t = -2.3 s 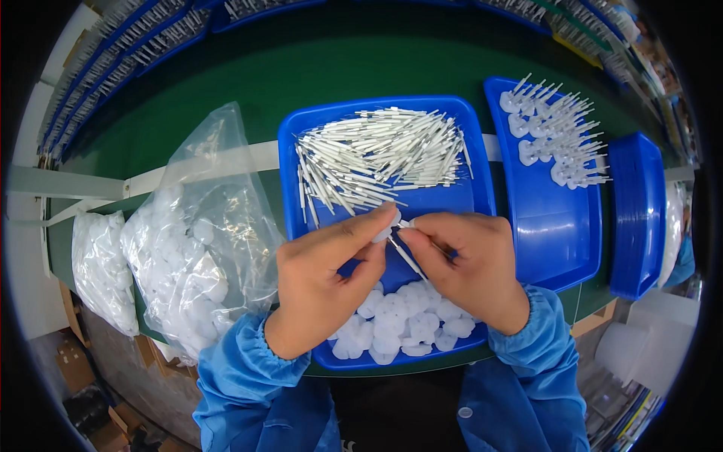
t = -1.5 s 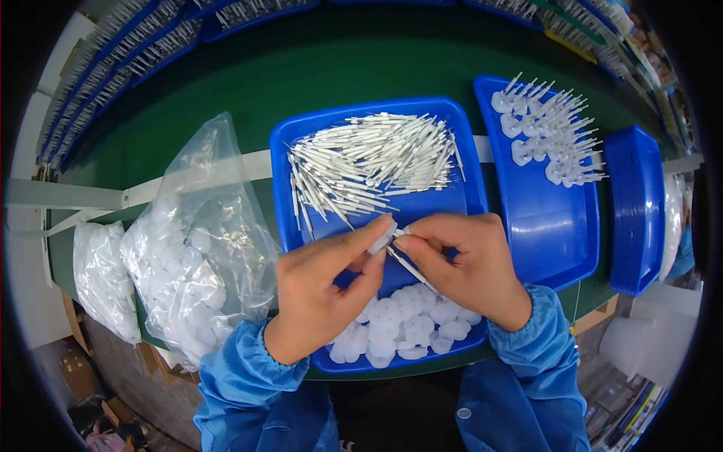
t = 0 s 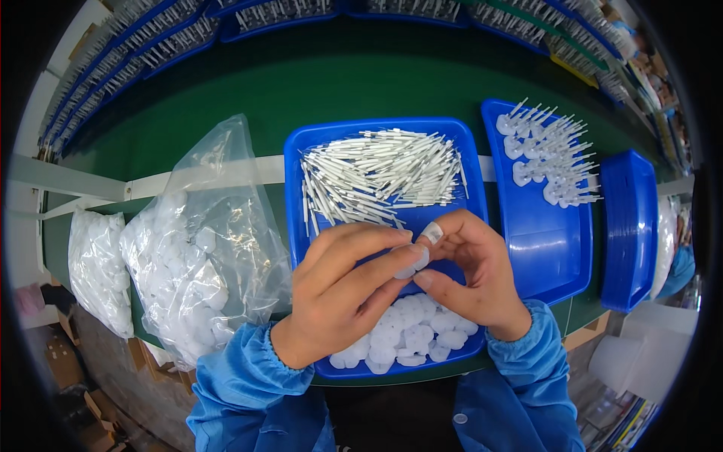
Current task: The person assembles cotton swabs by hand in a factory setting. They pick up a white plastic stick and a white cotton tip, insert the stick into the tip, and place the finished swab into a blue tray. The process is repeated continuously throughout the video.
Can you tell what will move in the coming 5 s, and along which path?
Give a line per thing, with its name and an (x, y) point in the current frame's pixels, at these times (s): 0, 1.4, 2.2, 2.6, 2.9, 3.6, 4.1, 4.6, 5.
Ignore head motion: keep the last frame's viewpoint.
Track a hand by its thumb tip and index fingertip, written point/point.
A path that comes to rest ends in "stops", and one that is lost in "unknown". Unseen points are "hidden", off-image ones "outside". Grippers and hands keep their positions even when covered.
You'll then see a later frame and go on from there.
white plastic disc base: (412, 261) (367, 227) (368, 224) (383, 230) (385, 239) (389, 242) (385, 243) (402, 262) (408, 263)
thin white stick: hidden (369, 273) (383, 261) (389, 269) (401, 272) (408, 276) hidden hidden hidden
thin white stick: hidden (389, 271) (389, 262) (396, 267) (406, 272) (414, 275) hidden hidden hidden
thin white stick: hidden (414, 248) (418, 243) (404, 239) (400, 239) (402, 238) hidden hidden hidden
left hand: (397, 278)/(414, 250) (364, 247)/(367, 201) (361, 243)/(374, 207) (370, 250)/(384, 215) (369, 257)/(387, 220) (373, 262)/(388, 225) (385, 267)/(384, 218) (392, 273)/(408, 239) (393, 277)/(418, 239)
right hand: (420, 268)/(422, 244) (417, 259)/(414, 239) (412, 254)/(417, 234) (400, 252)/(406, 246) (398, 250)/(401, 246) (398, 248)/(404, 244) (417, 263)/(422, 217) (411, 274)/(415, 231) (416, 258)/(419, 231)

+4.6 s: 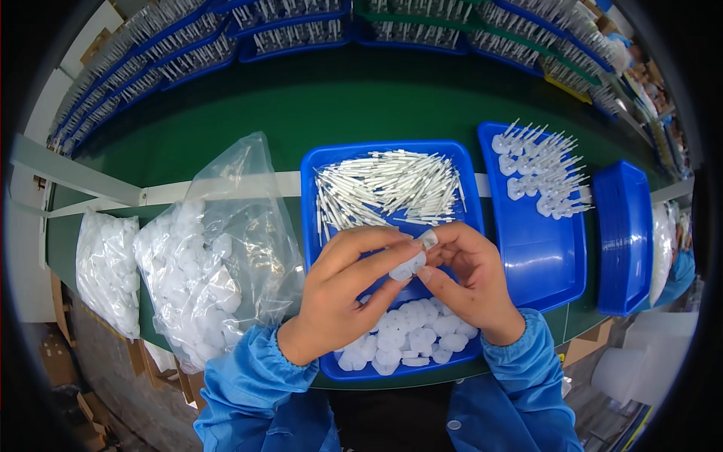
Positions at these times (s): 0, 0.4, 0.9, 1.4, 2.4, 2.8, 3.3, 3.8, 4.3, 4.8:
white plastic disc base: (408, 266) (412, 267) (407, 278) (422, 264) (525, 215) (532, 205) stops
white plastic disc base: hidden hidden hidden hidden hidden hidden hidden hidden (402, 296) (380, 226)
thin white stick: hidden hidden hidden hidden hidden hidden hidden (446, 218) (466, 239) (427, 239)
left hand: (398, 279)/(413, 245) (399, 282)/(422, 245) (380, 293)/(405, 240) (399, 271)/(423, 243) (359, 268)/(372, 253) (344, 265)/(355, 258) (355, 277)/(367, 253) (412, 311)/(416, 286) (406, 305)/(411, 277) (386, 238)/(387, 201)
right hand: (415, 279)/(418, 241) (420, 265)/(423, 241) (432, 281)/(424, 274) (433, 273)/(435, 260) (521, 241)/(528, 230) (500, 260)/(504, 261) (430, 232)/(423, 217) (429, 228)/(432, 213) (462, 246)/(461, 228) (421, 248)/(426, 230)

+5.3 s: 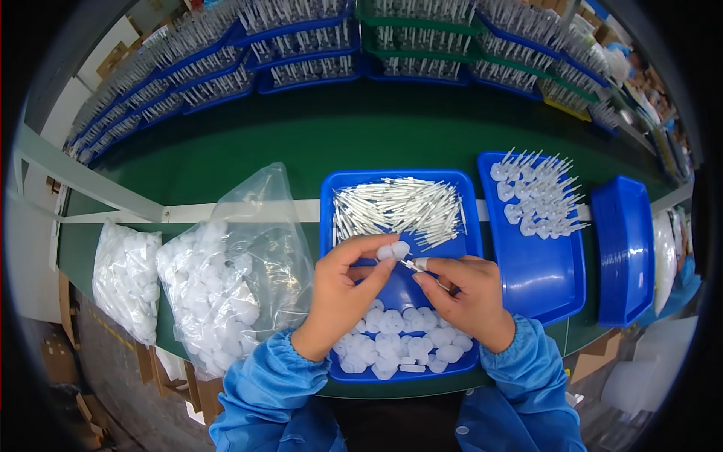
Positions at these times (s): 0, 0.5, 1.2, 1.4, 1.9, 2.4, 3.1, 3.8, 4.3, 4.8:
white plastic disc base: (392, 251) (396, 253) (398, 261) (398, 263) (401, 262) (410, 274) (364, 263) (385, 256) (379, 251) (380, 250)
thin white stick: (418, 269) (413, 260) (413, 261) (420, 265) (435, 274) (403, 283) (353, 294) (394, 291) (392, 287) (392, 284)
left hand: (390, 265)/(393, 235) (389, 264)/(398, 236) (395, 273)/(402, 245) (390, 275)/(397, 248) (403, 279)/(400, 245) (410, 287)/(415, 259) (353, 250)/(365, 236) (381, 267)/(388, 239) (376, 264)/(381, 234) (376, 262)/(382, 235)
right hand: (416, 280)/(422, 267) (416, 275)/(421, 264) (406, 277)/(408, 275) (411, 267)/(415, 263) (412, 273)/(416, 261) (420, 285)/(422, 255) (407, 260)/(403, 250) (410, 282)/(408, 262) (411, 284)/(411, 271) (417, 280)/(403, 274)

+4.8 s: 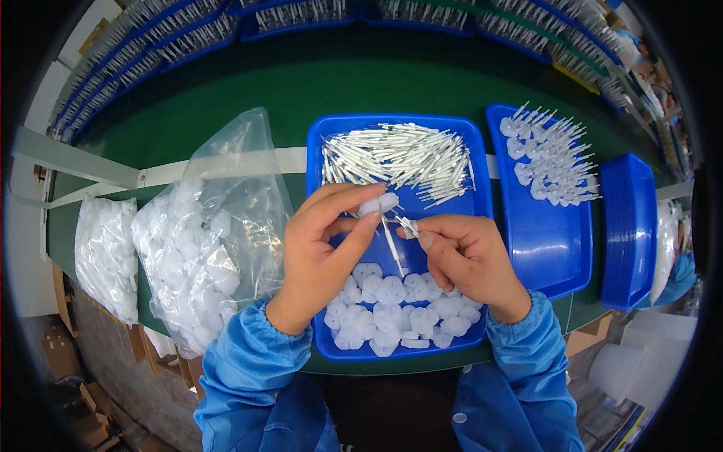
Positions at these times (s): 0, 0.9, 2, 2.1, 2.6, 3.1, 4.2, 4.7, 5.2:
white plastic disc base: (378, 205) (398, 224) (396, 226) (404, 234) (415, 240) (415, 241) (370, 190) (378, 209) (391, 215)
thin white stick: (392, 245) (410, 256) hidden hidden hidden hidden (376, 232) (378, 252) (396, 255)
thin white stick: (407, 226) (413, 226) hidden hidden hidden hidden (398, 226) (397, 251) (403, 252)
thin white stick: hidden hidden hidden hidden hidden hidden (434, 209) (423, 232) (409, 224)
left hand: (373, 219)/(381, 187) (386, 235)/(399, 207) (396, 251)/(397, 207) (396, 251)/(407, 214) (396, 249)/(418, 225) (397, 252)/(420, 223) (360, 223)/(379, 171) (375, 232)/(384, 184) (373, 234)/(395, 202)
right hand: (420, 241)/(404, 234) (406, 240)/(412, 237) (419, 239)/(423, 203) (419, 243)/(420, 208) (418, 253)/(418, 219) (418, 256)/(418, 220) (427, 223)/(433, 209) (416, 240)/(418, 220) (405, 236)/(411, 229)

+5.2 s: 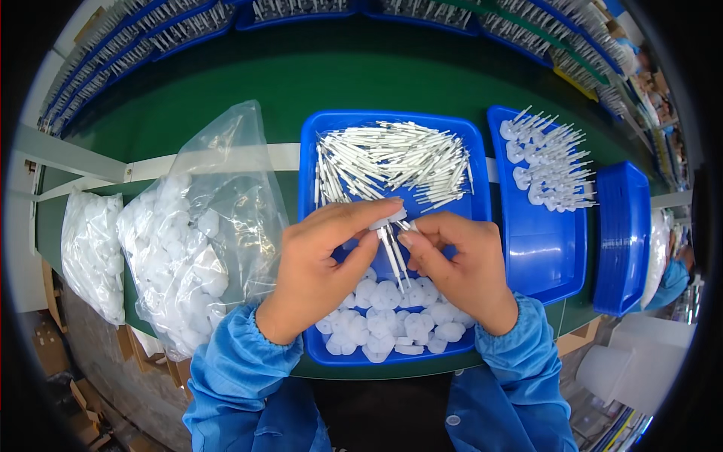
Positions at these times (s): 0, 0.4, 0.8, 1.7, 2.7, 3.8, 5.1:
white plastic disc base: (387, 218) (383, 225) (385, 230) (405, 243) (410, 246) (522, 205) (515, 196)
thin white stick: (392, 260) (396, 261) (405, 267) hidden hidden hidden hidden
left hand: (367, 237)/(392, 204) (368, 242)/(387, 208) (370, 251)/(389, 210) (393, 260)/(407, 223) (394, 264)/(413, 218) (360, 255)/(371, 247) (409, 271)/(415, 241)
right hand: (401, 240)/(408, 232) (398, 234)/(409, 229) (398, 236)/(405, 226) (421, 252)/(417, 222) (420, 250)/(421, 229) (516, 221)/(525, 220) (440, 208)/(441, 202)

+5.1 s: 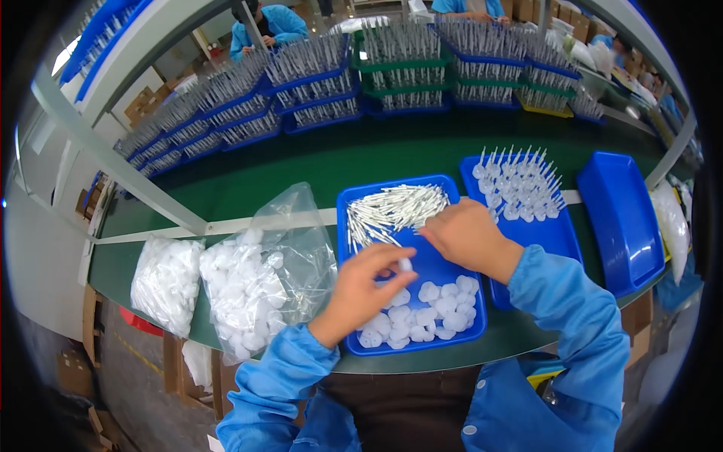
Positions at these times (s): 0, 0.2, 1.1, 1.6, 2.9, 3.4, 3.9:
white plastic disc base: (404, 266) (363, 230) (382, 234) (383, 231) (395, 246) (399, 249) (408, 247)
left hand: (410, 274)/(411, 253) (370, 236)/(368, 217) (384, 242)/(380, 220) (382, 243)/(384, 220) (395, 259)/(395, 235) (402, 259)/(402, 231) (400, 258)/(406, 231)
right hand: (435, 237)/(435, 233) (434, 242)/(433, 234) (408, 252)/(406, 238) (413, 248)/(410, 237) (405, 248)/(409, 241) (412, 257)/(412, 232) (409, 259)/(409, 238)

